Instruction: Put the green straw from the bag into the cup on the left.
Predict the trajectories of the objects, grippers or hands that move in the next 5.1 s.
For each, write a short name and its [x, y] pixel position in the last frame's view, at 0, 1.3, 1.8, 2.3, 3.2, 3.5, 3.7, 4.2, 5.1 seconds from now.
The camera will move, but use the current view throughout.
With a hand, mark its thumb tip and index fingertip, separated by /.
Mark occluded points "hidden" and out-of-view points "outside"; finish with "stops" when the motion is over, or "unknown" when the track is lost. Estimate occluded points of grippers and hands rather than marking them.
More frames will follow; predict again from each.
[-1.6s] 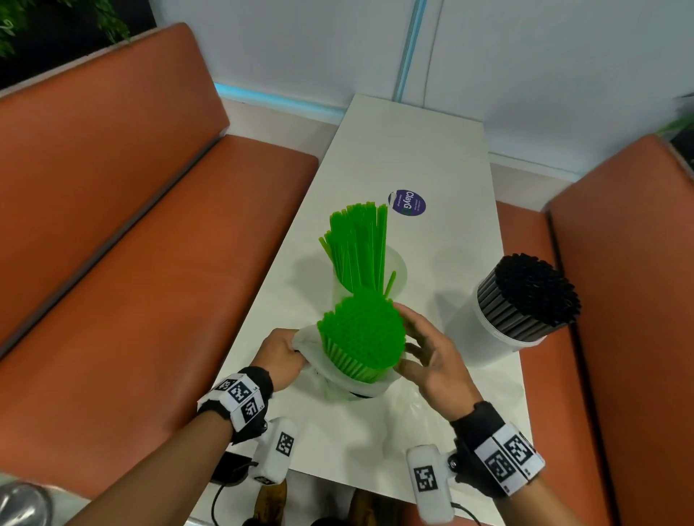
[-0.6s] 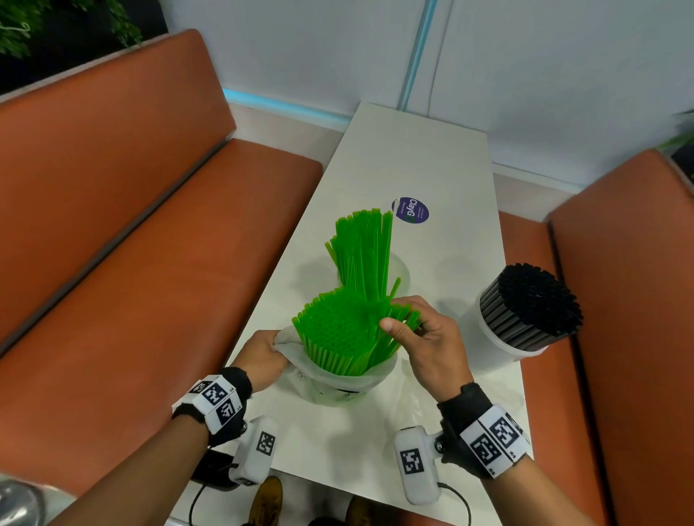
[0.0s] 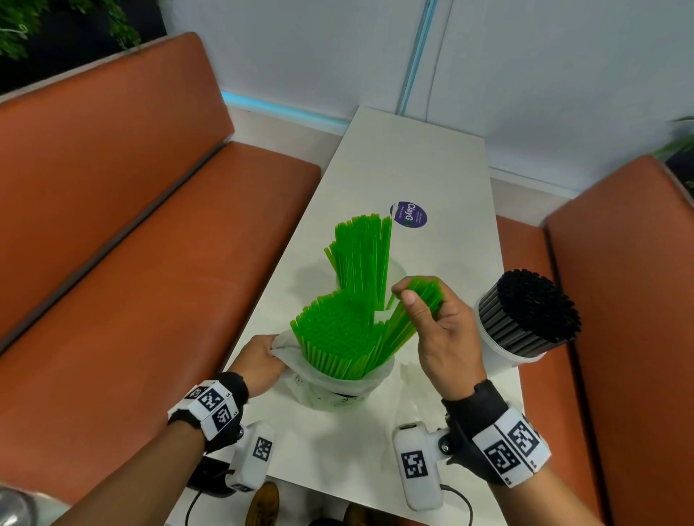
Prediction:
bunch of green straws: [408, 317] [399, 270] hidden hidden hidden hidden hidden hidden hidden
bunch of green straws: hidden hidden hidden [389, 328] [518, 151] [412, 256] [396, 274] hidden hidden
left hand: [287, 365]/[302, 363] [293, 360]/[305, 361] stops
right hand: [405, 292]/[395, 292] [393, 262]/[396, 243] [421, 331]/[405, 295] [376, 319]/[376, 316] [556, 70]/[539, 76] [413, 224]/[409, 231] [388, 263]/[386, 268] [434, 305]/[421, 279] [391, 286]/[381, 289]

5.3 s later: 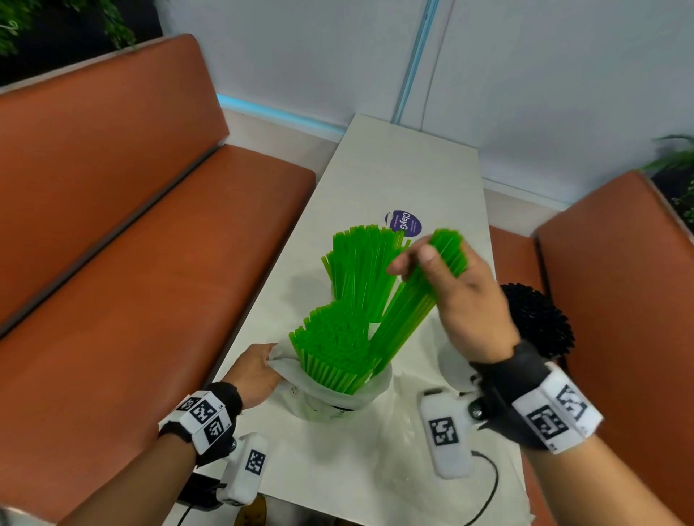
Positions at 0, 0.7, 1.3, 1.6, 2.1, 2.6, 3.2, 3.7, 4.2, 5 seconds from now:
bunch of green straws: [416, 295] [388, 286] hidden hidden hidden hidden hidden hidden hidden hidden
bunch of green straws: hidden hidden hidden [367, 332] [390, 324] [419, 280] [409, 269] [400, 272] hidden hidden
single green straw: hidden hidden hidden hidden hidden hidden [434, 301] [423, 356] stops
right hand: [421, 247]/[407, 259] [378, 274]/[377, 284] [386, 338]/[378, 318] [351, 339]/[344, 315] [377, 307]/[366, 304] [435, 227]/[426, 234] [412, 230]/[409, 226] [399, 246]/[405, 231] [410, 232]/[411, 224] [400, 323]/[393, 319]

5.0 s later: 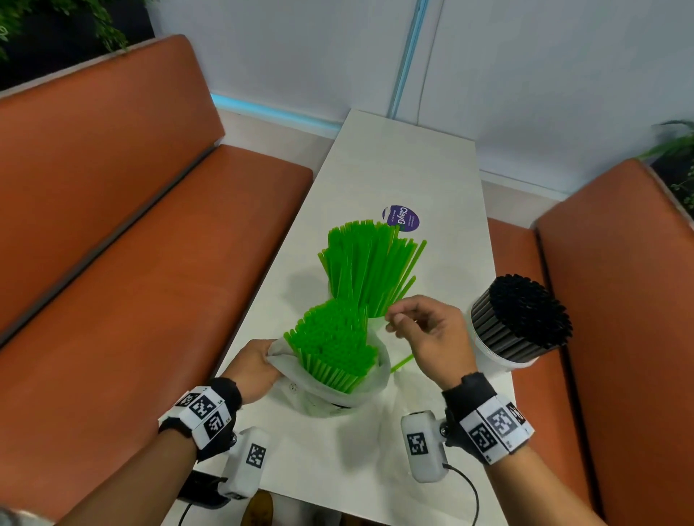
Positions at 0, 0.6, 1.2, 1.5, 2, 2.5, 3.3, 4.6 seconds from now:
bunch of green straws: hidden [380, 313] [441, 203] [393, 266] hidden hidden hidden hidden
bunch of green straws: hidden hidden hidden hidden hidden [366, 328] [438, 203] hidden
right hand: [396, 317]/[389, 314] [368, 303]/[361, 302] [469, 138]/[465, 143] [383, 258]/[389, 235] [430, 315]/[418, 304] [353, 341]/[348, 325] [462, 142]/[459, 145] [371, 291]/[358, 299]

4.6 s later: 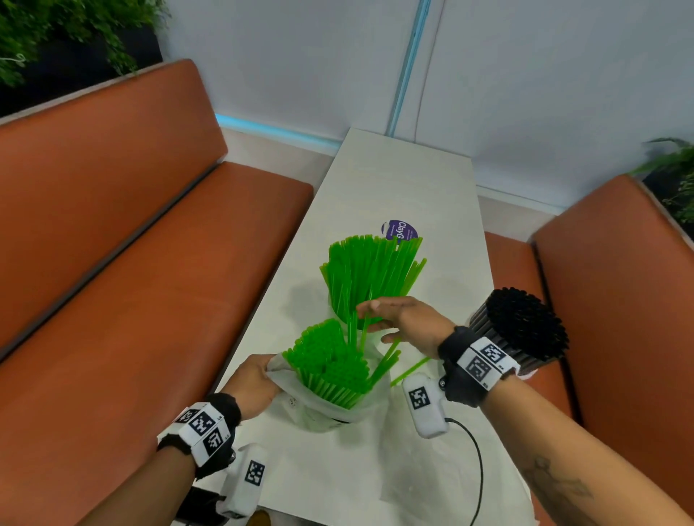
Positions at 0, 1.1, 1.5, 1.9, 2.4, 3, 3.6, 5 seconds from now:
bunch of green straws: hidden hidden hidden [373, 353] [380, 343] [445, 221] [380, 291] hidden
right hand: [370, 304]/[357, 312] [388, 286]/[396, 281] [427, 299]/[414, 281] [354, 366]/[354, 319] [372, 323]/[367, 325] [479, 148]/[465, 161] [362, 287]/[375, 269] [433, 244]/[424, 256]

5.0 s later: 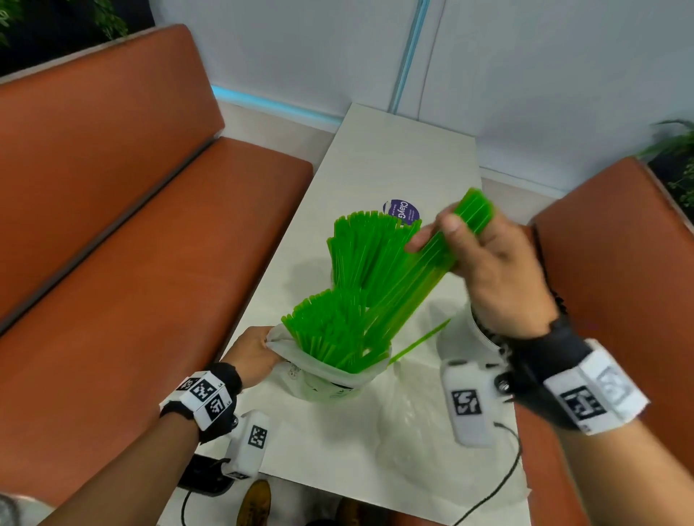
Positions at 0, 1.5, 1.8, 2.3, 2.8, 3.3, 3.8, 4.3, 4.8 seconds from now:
bunch of green straws: hidden hidden hidden hidden [377, 347] [394, 319] [463, 202] [393, 251] hidden
left hand: [286, 352]/[300, 352] [279, 350]/[289, 355] [278, 349]/[289, 352] [277, 344]/[288, 351] [291, 350]/[294, 353] [292, 360]/[299, 362] [294, 368]/[299, 361] [289, 372]/[296, 363] [295, 364]/[303, 356]
right hand: [445, 215]/[435, 227] [361, 228]/[362, 189] [361, 216]/[356, 186] [426, 234]/[415, 234] [357, 332]/[360, 306] [394, 289]/[390, 287] [480, 141]/[472, 143] [383, 233]/[383, 225] [376, 251]/[374, 227]

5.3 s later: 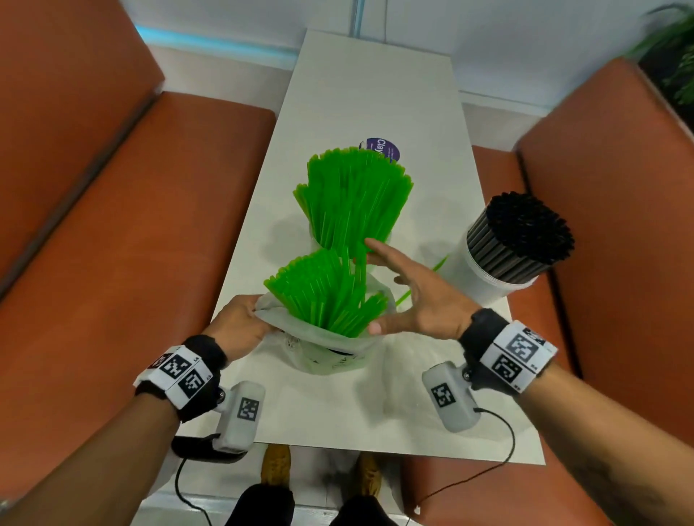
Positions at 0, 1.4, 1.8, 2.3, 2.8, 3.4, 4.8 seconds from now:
bunch of green straws: hidden hidden hidden hidden hidden [389, 245] [469, 33]
left hand: [284, 329]/[294, 320] [277, 331]/[283, 325] [279, 332]/[284, 325] [278, 329]/[284, 321] [278, 327]/[285, 321] [280, 332]/[284, 325] [266, 335]/[274, 327]
right hand: [365, 329]/[364, 244] [365, 181]/[377, 151] [366, 149]/[385, 120] [364, 185]/[361, 159] [388, 309]/[372, 252] [389, 211]/[379, 208] outside

